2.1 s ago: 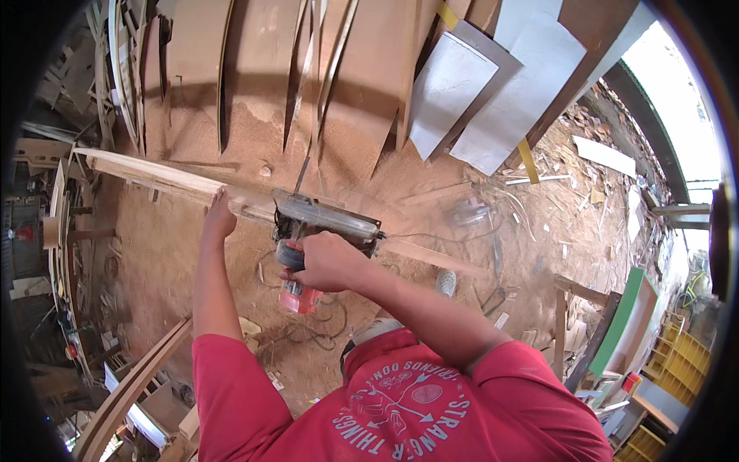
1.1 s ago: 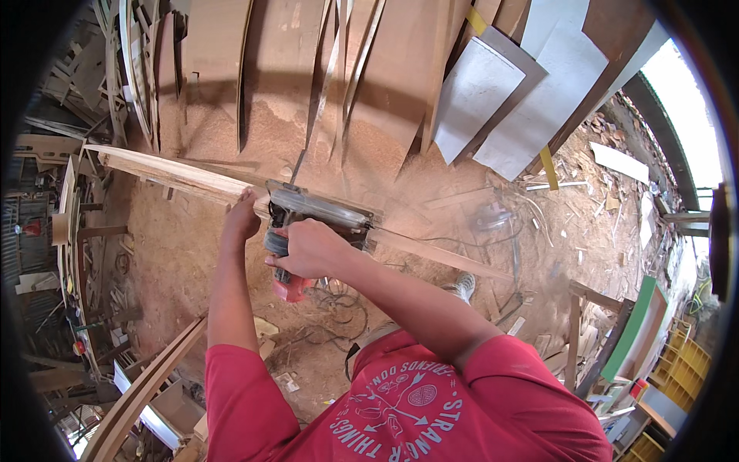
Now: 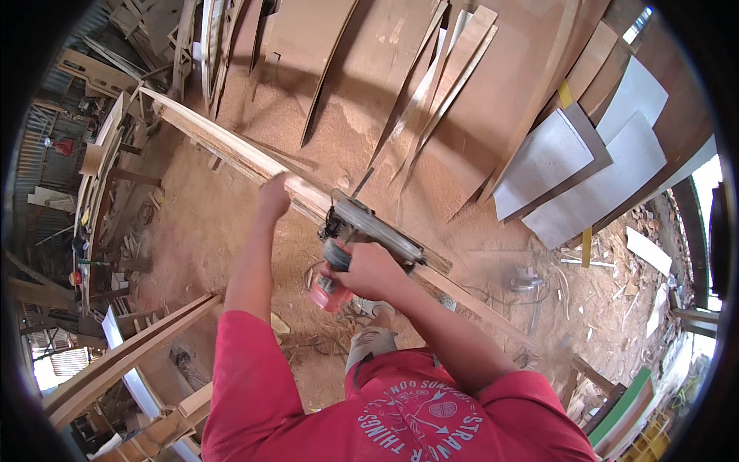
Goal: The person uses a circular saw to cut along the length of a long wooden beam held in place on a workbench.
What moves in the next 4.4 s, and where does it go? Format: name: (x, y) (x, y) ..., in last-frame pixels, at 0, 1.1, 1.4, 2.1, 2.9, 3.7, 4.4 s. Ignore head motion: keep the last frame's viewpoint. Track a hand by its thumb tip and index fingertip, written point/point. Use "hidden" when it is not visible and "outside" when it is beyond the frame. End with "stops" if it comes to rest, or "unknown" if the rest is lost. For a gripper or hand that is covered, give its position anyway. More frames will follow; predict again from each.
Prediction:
red and grey circular saw: (360, 240) (324, 209) (310, 201) (292, 178) (278, 170) (270, 169) (259, 163)
long pale wooden beam: (303, 192) (303, 172) (299, 173) (277, 167) (266, 159) (272, 155) (268, 153)
left hand: (287, 187)/(296, 168) (275, 176)/(285, 158) (275, 177)/(283, 157) (264, 178)/(277, 159) (248, 148)/(244, 133) (252, 140)/(246, 127) (252, 141)/(246, 127)
right hand: (329, 269)/(345, 250) (302, 237)/(330, 229) (287, 227)/(316, 218) (255, 206)/(275, 189) (244, 199)/(266, 191) (250, 200)/(273, 194) (239, 191)/(263, 185)

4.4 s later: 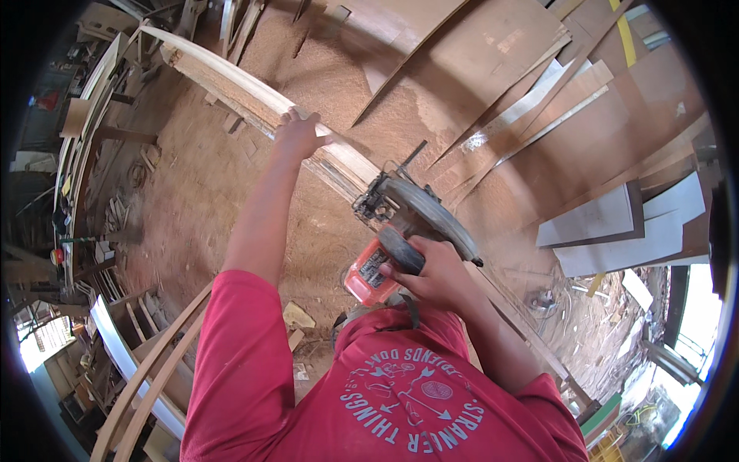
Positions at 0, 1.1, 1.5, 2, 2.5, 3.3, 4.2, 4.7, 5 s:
red and grey circular saw: (406, 225) (383, 197) (369, 184) (346, 168) (344, 166) (335, 156) (291, 121) (284, 113) (277, 105)
long pale wooden beam: (352, 162) (407, 233) (399, 227) (386, 219) (389, 218) (408, 227) (389, 198) (372, 187) (365, 179)
left hand: (330, 140)/(317, 115) (309, 136)/(301, 112) (294, 128)/(302, 113) (288, 133)/(292, 124) (273, 116)/(281, 99) (251, 97)/(256, 82) (253, 99)/(259, 85) (246, 95)/(262, 89) (254, 87)/(257, 86)
right hand: (385, 272)/(406, 255) (322, 229)/(338, 213) (307, 215)/(322, 201) (284, 195)/(301, 191) (280, 193)/(300, 187) (284, 200)/(308, 182) (246, 156)/(275, 152) (235, 145)/(259, 126) (222, 133)/(252, 130)

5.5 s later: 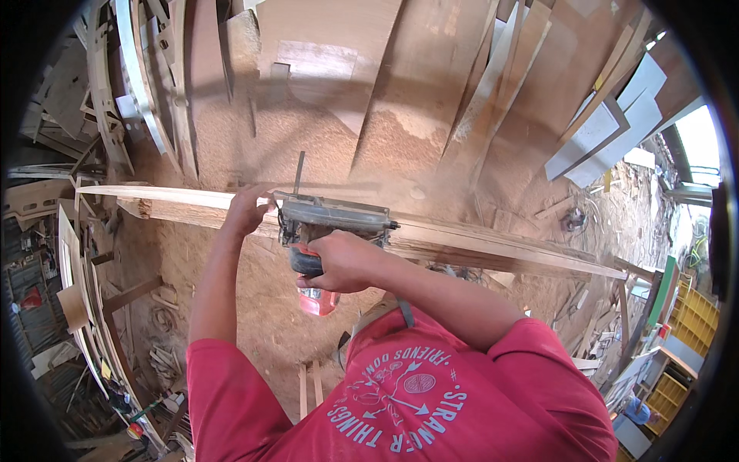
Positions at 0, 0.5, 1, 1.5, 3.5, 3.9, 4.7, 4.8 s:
red and grey circular saw: (328, 228) (319, 224) (296, 228) (274, 219) (187, 210) (187, 207) (257, 216) (250, 214)
long pale wooden beam: (418, 234) (414, 231) (418, 233) (399, 228) (299, 212) (324, 213) (394, 227) (389, 223)
left hand: (269, 205)/(271, 195) (232, 195)/(227, 175) (207, 195)/(201, 190) (210, 194)/(203, 188) (170, 177)/(154, 176) (154, 181)/(135, 196) (189, 184)/(164, 198) (185, 187)/(161, 198)
right hand: (301, 286)/(312, 258) (296, 285)/(296, 248) (292, 286)/(309, 265) (267, 276)/(285, 254) (181, 251)/(200, 235) (184, 250)/(205, 234) (249, 269)/(269, 250) (238, 266)/(259, 247)

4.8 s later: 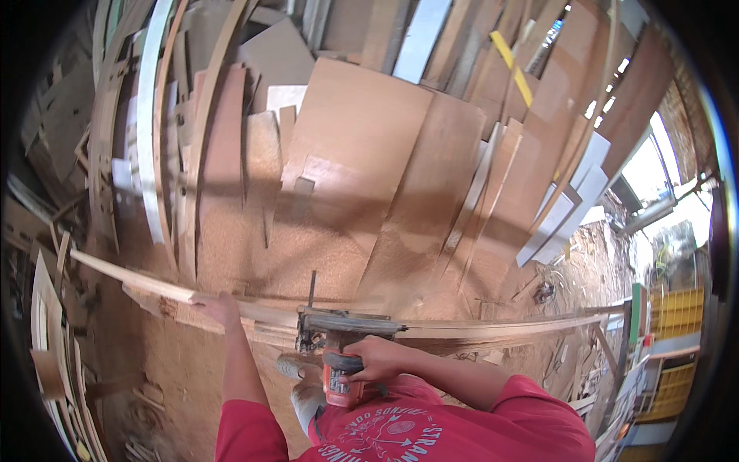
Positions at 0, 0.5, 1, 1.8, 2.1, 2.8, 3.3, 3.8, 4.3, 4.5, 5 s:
red and grey circular saw: (344, 335) (324, 334) (289, 332) (264, 326) (254, 322) (239, 317) (230, 316) (212, 312) (194, 305) (188, 306) (173, 299)
long pale wooden beam: (430, 331) (405, 329) (379, 322) (378, 329) (367, 328) (343, 327) (354, 327) (342, 324) (322, 321) (315, 322) (293, 320)
left hand: (219, 294)/(187, 300) (221, 291)/(190, 289) (214, 294)/(181, 289) (219, 301)/(199, 288) (217, 304)/(199, 288) (203, 312)/(198, 291) (159, 285)/(155, 269) (164, 285)/(162, 275) (163, 284)/(162, 274) (163, 288)/(161, 277) (166, 289)/(162, 279)
right hand: (344, 382)/(351, 364) (314, 381)/(317, 359) (281, 380)/(288, 358) (260, 369)/(276, 352) (248, 365)/(263, 347) (218, 360)/(220, 333) (222, 362)/(234, 347) (206, 355)/(225, 343) (188, 347)/(202, 335) (176, 347)/(194, 336) (159, 340)/(178, 329)

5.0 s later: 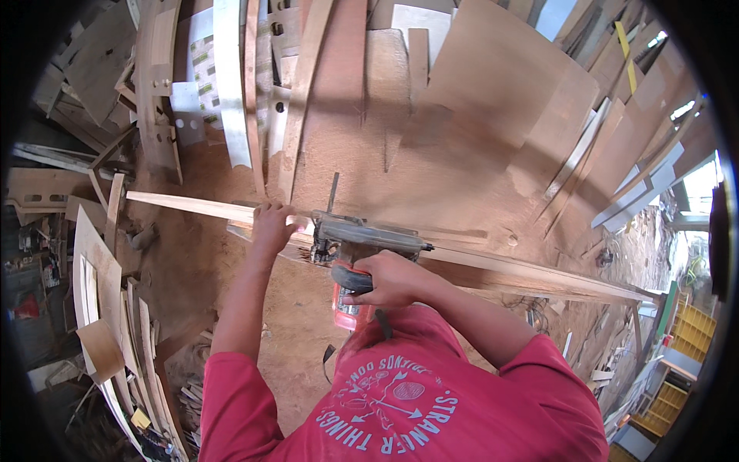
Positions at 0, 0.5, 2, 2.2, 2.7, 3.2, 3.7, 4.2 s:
red and grey circular saw: (361, 247) (331, 245) (280, 232) (266, 229) (248, 223) (233, 221) (223, 218) (213, 217)
long pale wooden beam: (471, 261) (452, 257) (438, 253) (427, 251) (403, 248) (385, 245) (385, 244) (392, 246)
left hand: (298, 227)/(292, 215) (292, 223)/(292, 205) (199, 193)/(181, 203) (195, 194)/(176, 206) (196, 194)/(181, 205) (196, 194)/(178, 211) (179, 194)/(154, 214) (146, 188)/(131, 198)
right hand: (348, 305)/(365, 284) (331, 301)/(348, 281) (276, 285)/(297, 267) (260, 282)/(282, 265) (227, 272)/(248, 255) (207, 270)/(225, 254) (199, 265)/(213, 245) (199, 267)/(223, 254)

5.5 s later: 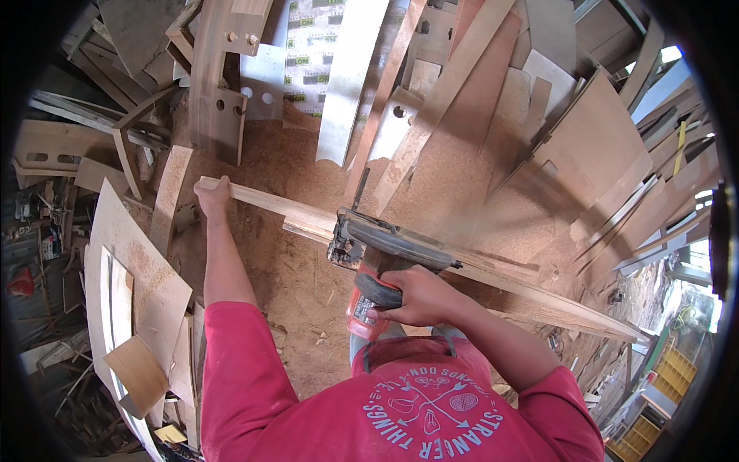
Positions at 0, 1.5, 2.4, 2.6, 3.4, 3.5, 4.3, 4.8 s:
red and grey circular saw: (385, 254) (335, 233) (292, 215) (286, 210) (261, 199) (262, 196) (258, 196) (256, 192)
long pale wooden beam: (491, 277) (470, 274) (445, 261) (445, 259) (433, 256) (435, 257) (438, 258) (432, 254)
left hand: (225, 176)/(199, 182) (225, 171)/(215, 173) (228, 171)/(198, 175) (230, 172)/(202, 176) (207, 181)/(205, 173) (211, 179)/(209, 170) (456, 274)/(452, 285) (450, 259)/(443, 273)
right hand: (372, 317)/(390, 297) (292, 288)/(308, 268) (255, 270)/(267, 243) (248, 264)/(266, 249) (218, 250)/(242, 240) (219, 245)/(243, 236) (214, 244)/(235, 234) (213, 237)/(228, 226)

